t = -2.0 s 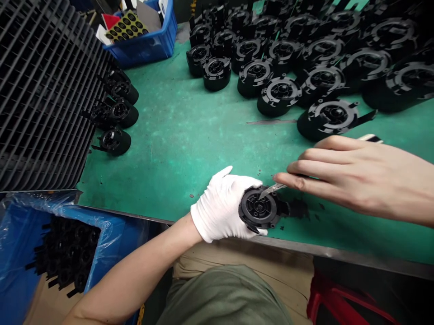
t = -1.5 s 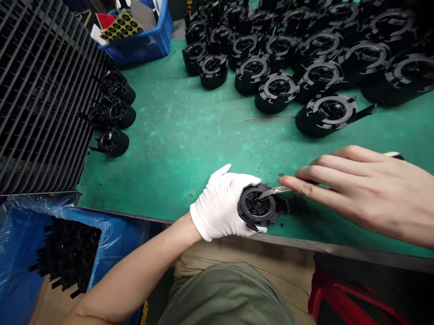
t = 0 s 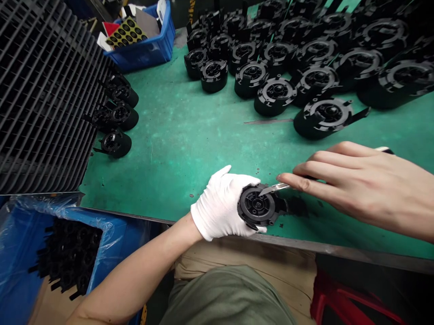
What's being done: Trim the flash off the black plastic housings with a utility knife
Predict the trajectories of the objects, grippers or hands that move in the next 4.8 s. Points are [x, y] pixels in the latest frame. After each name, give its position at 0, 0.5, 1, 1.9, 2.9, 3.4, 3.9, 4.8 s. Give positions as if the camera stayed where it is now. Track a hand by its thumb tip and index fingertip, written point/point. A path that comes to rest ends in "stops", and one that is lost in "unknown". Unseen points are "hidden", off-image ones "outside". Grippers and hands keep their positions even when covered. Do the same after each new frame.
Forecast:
slim metal utility knife: [283, 185] [286, 193] [283, 186] [284, 189] [281, 181] [282, 173] [282, 186] [282, 209]
left hand: [270, 235]/[258, 184] [270, 233]/[259, 184] [272, 234]/[258, 183] [271, 233]/[257, 183] [270, 234]/[260, 184] [274, 237]/[258, 184] [279, 237]/[260, 185] [281, 237]/[262, 188]
right hand: [321, 179]/[277, 177] [330, 190]/[285, 179] [319, 182]/[278, 176] [315, 178]/[283, 180] [310, 170]/[276, 178] [320, 163]/[274, 167] unknown

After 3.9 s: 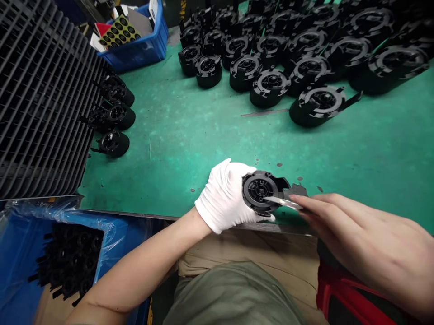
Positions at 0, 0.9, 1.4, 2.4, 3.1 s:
slim metal utility knife: [282, 174] [284, 197] [283, 200] [298, 205] [290, 211]
left hand: [281, 226]/[260, 177] [284, 225]/[262, 179] [281, 223]/[262, 182] [272, 230]/[239, 174] [275, 233]/[274, 174]

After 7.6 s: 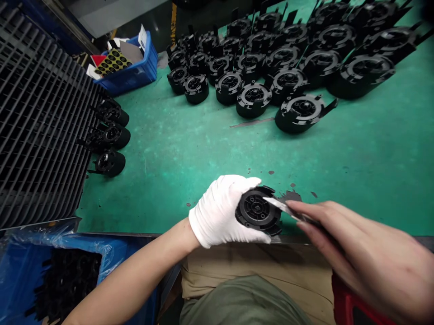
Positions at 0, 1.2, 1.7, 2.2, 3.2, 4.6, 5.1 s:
round black plastic housing: [258, 209] [256, 208] [257, 209] [257, 200] stops
slim metal utility knife: [287, 209] hidden [297, 227] [294, 217] [288, 197] [290, 208] [290, 212]
left hand: [282, 251]/[266, 195] [254, 245]/[245, 208] [253, 245]/[249, 206] [270, 238]/[262, 176] [275, 239]/[269, 188] [277, 235]/[272, 191] [276, 233]/[269, 191]

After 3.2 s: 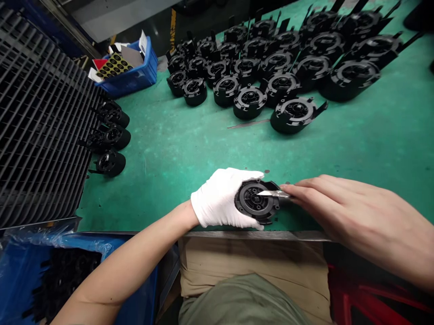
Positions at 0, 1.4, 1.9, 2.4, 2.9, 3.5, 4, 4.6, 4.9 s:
slim metal utility knife: [282, 194] [285, 205] [285, 209] [283, 213] [279, 220] [284, 221] [282, 222] [301, 230] [298, 208]
left hand: [271, 236]/[265, 187] [272, 232]/[268, 189] [272, 229]/[265, 189] [271, 228]/[266, 183] [273, 230]/[268, 184] [262, 240]/[272, 178] [260, 243]/[269, 179] [272, 226]/[266, 172] [270, 234]/[251, 176]
right hand: [316, 199]/[284, 191] [337, 241]/[292, 198] [333, 251]/[288, 204] [306, 248]/[286, 204] [295, 244]/[283, 220] [285, 239]/[285, 222] [287, 244]/[284, 220] [297, 236]/[288, 222] [306, 223]/[294, 207]

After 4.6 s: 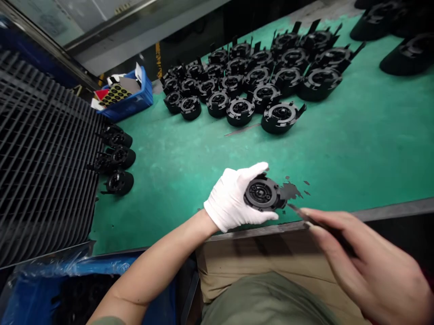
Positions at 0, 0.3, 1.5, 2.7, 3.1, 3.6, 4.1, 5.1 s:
round black plastic housing: [261, 193] [265, 199] [272, 203] stops
slim metal utility knife: [307, 218] [300, 199] [299, 203] [298, 204] [300, 208] [301, 213] [303, 205] [302, 208]
left hand: [281, 220]/[266, 170] [281, 228]/[253, 177] [289, 238]/[284, 196] [285, 236]/[285, 195] [284, 235]/[288, 195] [283, 235]/[288, 194] [282, 236]/[285, 193] [282, 236]/[283, 193]
right hand: [304, 224]/[294, 212] [310, 211]/[297, 199] [352, 222]/[300, 197] [348, 223]/[303, 197] [359, 240]/[306, 197] [355, 250]/[305, 204] [334, 222]/[307, 203] [338, 228]/[308, 204]

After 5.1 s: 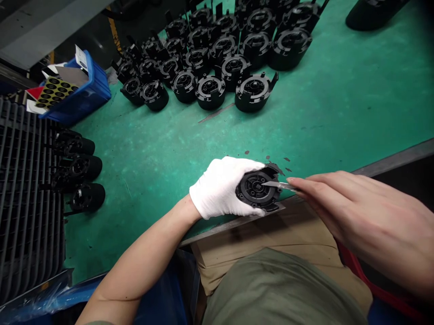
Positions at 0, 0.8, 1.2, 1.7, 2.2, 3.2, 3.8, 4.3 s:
round black plastic housing: [258, 187] [258, 188] [258, 189] [257, 182] [260, 178] [263, 182] stops
slim metal utility knife: [285, 186] [287, 191] [286, 196] [300, 198] [300, 185] [292, 180] [293, 185] [296, 182]
left hand: [270, 217]/[267, 174] [271, 217]/[271, 174] [268, 214]/[267, 173] [276, 218]/[254, 174] [282, 213]/[244, 191] [271, 207]/[268, 165] stops
right hand: [321, 201]/[290, 182] [333, 215]/[289, 187] [320, 218]/[290, 192] [305, 217]/[296, 198] [308, 200]/[295, 183] [340, 203]/[296, 170] [336, 214]/[299, 174] [322, 202]/[297, 176]

